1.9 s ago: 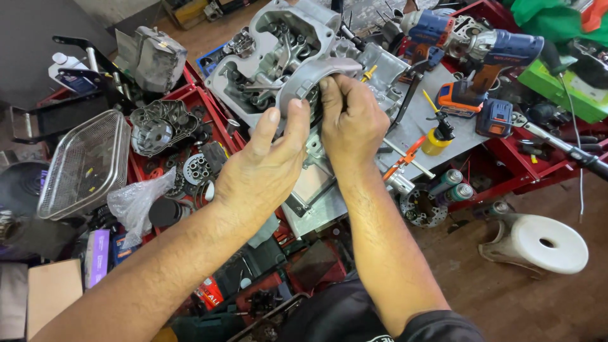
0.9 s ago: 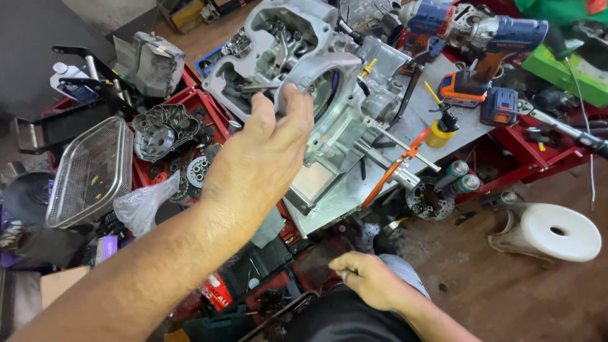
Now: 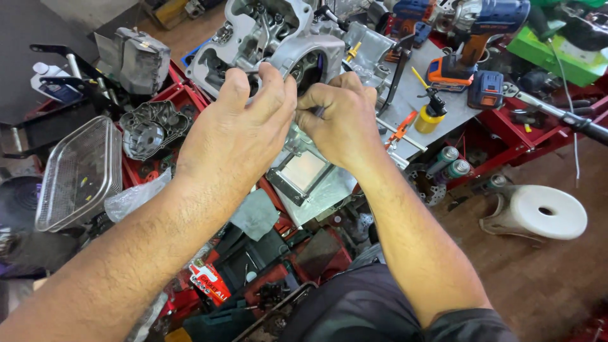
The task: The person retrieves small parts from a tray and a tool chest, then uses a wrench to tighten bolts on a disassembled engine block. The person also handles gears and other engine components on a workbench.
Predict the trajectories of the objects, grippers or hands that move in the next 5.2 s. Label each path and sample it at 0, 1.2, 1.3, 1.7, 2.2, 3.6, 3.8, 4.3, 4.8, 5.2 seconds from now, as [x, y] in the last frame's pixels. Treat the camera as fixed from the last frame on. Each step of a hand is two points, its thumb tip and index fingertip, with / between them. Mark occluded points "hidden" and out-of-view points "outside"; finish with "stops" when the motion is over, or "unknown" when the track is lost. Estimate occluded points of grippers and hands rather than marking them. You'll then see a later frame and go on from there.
left hand: [269, 122]/[292, 83] [271, 118]/[286, 85] [271, 117]/[286, 84] [271, 120]/[282, 92] [270, 116]/[276, 96] [273, 112]/[286, 88] stops
right hand: [296, 117]/[294, 108] [293, 105]/[308, 112] [297, 107]/[309, 111] [290, 102]/[308, 108] [291, 101]/[304, 108] [292, 110]/[301, 107] [292, 111]/[305, 112] [291, 107]/[302, 106] [297, 113]/[305, 110] [292, 108]/[305, 116]

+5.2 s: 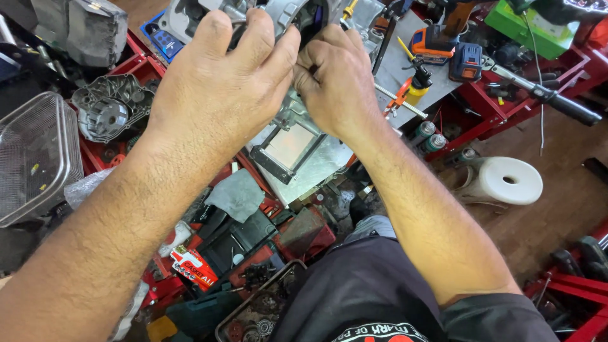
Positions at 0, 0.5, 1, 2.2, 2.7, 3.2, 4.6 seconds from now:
left hand: [275, 60]/[287, 43] [277, 57]/[284, 47] [281, 58]/[285, 50] [284, 61]/[281, 51] [273, 59]/[282, 46] [276, 79]/[278, 75] [282, 69]/[281, 71]
right hand: [290, 68]/[305, 76] [282, 63]/[296, 71] [287, 58]/[304, 69] [281, 67]/[294, 64] [288, 56]/[302, 67] [281, 61]/[291, 69] [292, 71]/[296, 70]

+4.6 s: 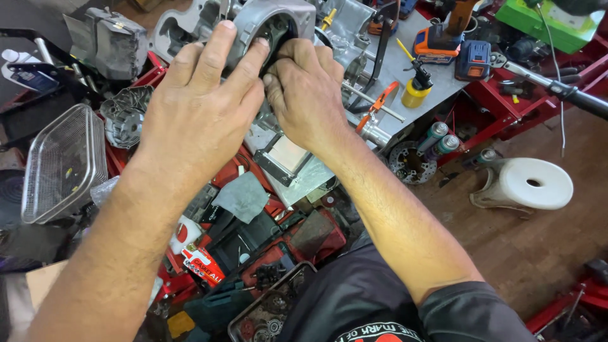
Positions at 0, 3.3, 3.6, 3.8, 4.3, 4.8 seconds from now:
right hand: [268, 80]/[273, 78] outside outside outside outside outside

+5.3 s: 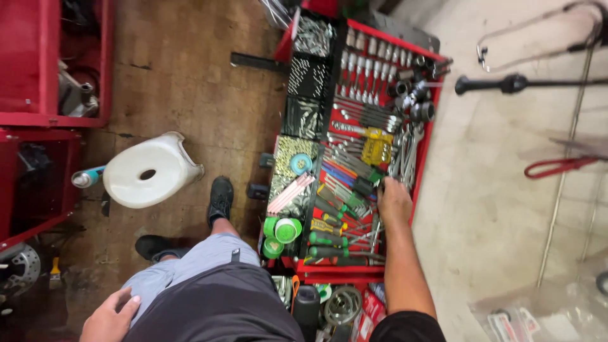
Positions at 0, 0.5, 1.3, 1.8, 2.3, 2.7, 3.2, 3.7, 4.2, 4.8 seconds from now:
long silver L-shaped hex key: hidden [370, 171] [371, 160] outside outside hidden hidden hidden hidden hidden
left hand: [138, 295]/[130, 293] [138, 301]/[131, 294] [153, 291]/[150, 277] outside outside unknown
right hand: [379, 191]/[383, 184] [403, 193]/[406, 178] [420, 195]/[422, 186] outside outside unknown

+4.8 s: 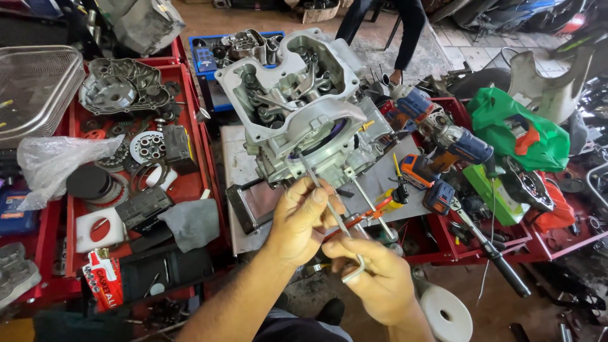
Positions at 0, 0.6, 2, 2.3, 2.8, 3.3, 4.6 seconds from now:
long silver L-shaped hex key: [333, 212] [330, 206] [329, 203] [322, 207] [329, 209] [331, 201] [325, 200]
left hand: [323, 193]/[329, 193] [317, 186]/[327, 185] [308, 177]/[326, 175] [309, 180]/[326, 175] [318, 183]/[331, 182] [321, 184]/[334, 179] [314, 190]/[327, 189]
right hand: [354, 273]/[346, 242] [352, 274]/[340, 248] [364, 242]/[342, 240] [337, 276]/[332, 246] [363, 271]/[355, 244] [355, 268]/[359, 239] [348, 251]/[348, 235]

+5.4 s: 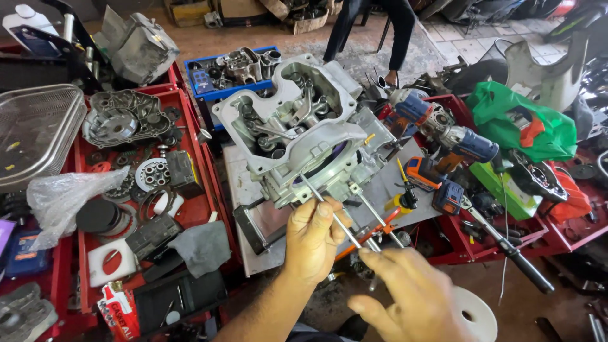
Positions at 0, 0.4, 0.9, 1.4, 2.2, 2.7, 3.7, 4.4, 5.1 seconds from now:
long silver L-shaped hex key: [337, 220] [344, 226] [334, 210] [341, 209] [374, 204] [344, 207] [339, 220] [349, 228] [342, 233]
left hand: [328, 206]/[340, 208] [330, 208]/[344, 209] [333, 209]/[347, 208] [334, 218]/[332, 210] [356, 220]/[308, 175] [336, 221]/[337, 206] [341, 212]/[348, 211] [341, 212]/[351, 213] [334, 215]/[341, 223]
right hand: [369, 285]/[368, 253] [385, 260]/[380, 226] [362, 253]/[352, 221] [364, 242]/[359, 225] [411, 237]/[405, 224] [372, 235]/[366, 218] [368, 280]/[381, 244] [393, 262]/[380, 252] [373, 276]/[379, 268]

